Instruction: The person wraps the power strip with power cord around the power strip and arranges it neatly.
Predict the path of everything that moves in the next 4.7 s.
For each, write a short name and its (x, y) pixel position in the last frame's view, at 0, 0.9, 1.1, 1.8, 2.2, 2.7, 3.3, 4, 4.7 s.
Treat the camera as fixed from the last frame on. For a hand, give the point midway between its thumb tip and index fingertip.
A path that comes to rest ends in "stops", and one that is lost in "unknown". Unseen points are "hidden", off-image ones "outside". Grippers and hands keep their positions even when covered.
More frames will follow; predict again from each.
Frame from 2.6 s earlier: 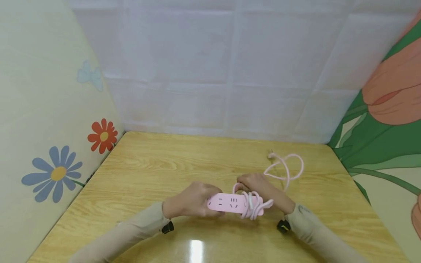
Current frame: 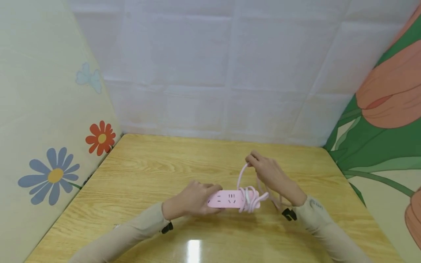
pink power strip with cord: (233, 199) (229, 192) (227, 188) (220, 176) (218, 173) (217, 169) (219, 166) stops
left hand: (224, 203) (222, 196) (220, 192) (211, 181) (211, 179) (210, 175) (212, 174) (216, 173) (216, 175)
right hand: (252, 165) (249, 159) (246, 158) (238, 168) (242, 173) (233, 176) (236, 188) (238, 192) (236, 197)

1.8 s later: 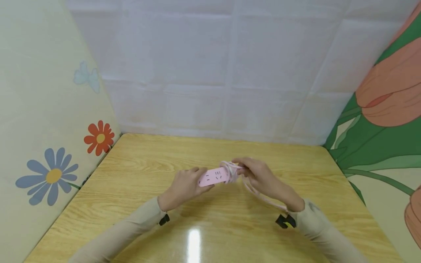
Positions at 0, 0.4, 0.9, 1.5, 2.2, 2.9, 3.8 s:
pink power strip with cord: (220, 175) (218, 173) (217, 169) (219, 165) (222, 164) (221, 166) (222, 168)
left hand: (211, 181) (210, 179) (210, 175) (212, 173) (216, 173) (216, 175) (217, 176)
right hand: (238, 167) (242, 172) (233, 176) (236, 187) (238, 192) (236, 196) (244, 169)

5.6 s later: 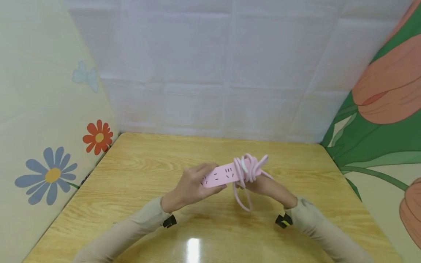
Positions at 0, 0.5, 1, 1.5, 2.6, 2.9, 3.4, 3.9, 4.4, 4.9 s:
pink power strip with cord: (230, 173) (234, 176) (233, 180) (233, 191) (233, 208) (229, 195) (227, 188) (226, 184) (222, 179) (219, 174)
left hand: (224, 180) (228, 183) (226, 187) (224, 196) (224, 208) (221, 198) (220, 192) (220, 188) (214, 185) (211, 181)

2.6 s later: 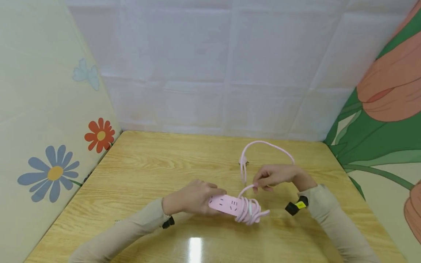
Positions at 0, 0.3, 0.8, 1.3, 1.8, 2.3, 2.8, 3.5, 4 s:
pink power strip with cord: (235, 207) (230, 194) (229, 187) (228, 182) (223, 177) (221, 172) (221, 167) (221, 163) (224, 167)
left hand: (226, 207) (222, 196) (221, 190) (221, 186) (216, 183) (212, 179) (214, 174) (215, 171) (218, 175)
right hand: (259, 190) (253, 181) (250, 176) (247, 172) (242, 177) (238, 182) (234, 186) (237, 189) (240, 192)

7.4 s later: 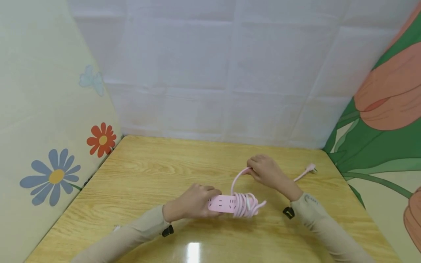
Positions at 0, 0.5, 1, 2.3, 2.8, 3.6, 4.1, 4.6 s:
pink power strip with cord: (233, 205) (231, 200) (229, 200) (230, 201) (228, 196) (223, 187) (222, 175) (225, 177)
left hand: (223, 207) (222, 204) (220, 203) (220, 204) (219, 201) (214, 193) (214, 183) (217, 185)
right hand: (249, 173) (247, 172) (247, 168) (244, 164) (244, 167) (237, 181) (229, 192) (223, 203)

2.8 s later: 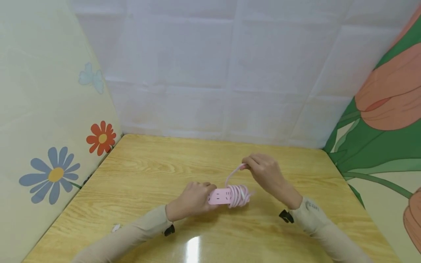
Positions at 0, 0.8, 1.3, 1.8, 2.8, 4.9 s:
pink power strip with cord: (228, 196) (223, 186) (223, 174) (225, 176) (217, 168) (232, 185)
left hand: (219, 200) (215, 193) (215, 182) (218, 185) (213, 178) (224, 193)
right hand: (244, 166) (237, 180) (230, 191) (223, 202) (233, 198) (245, 177)

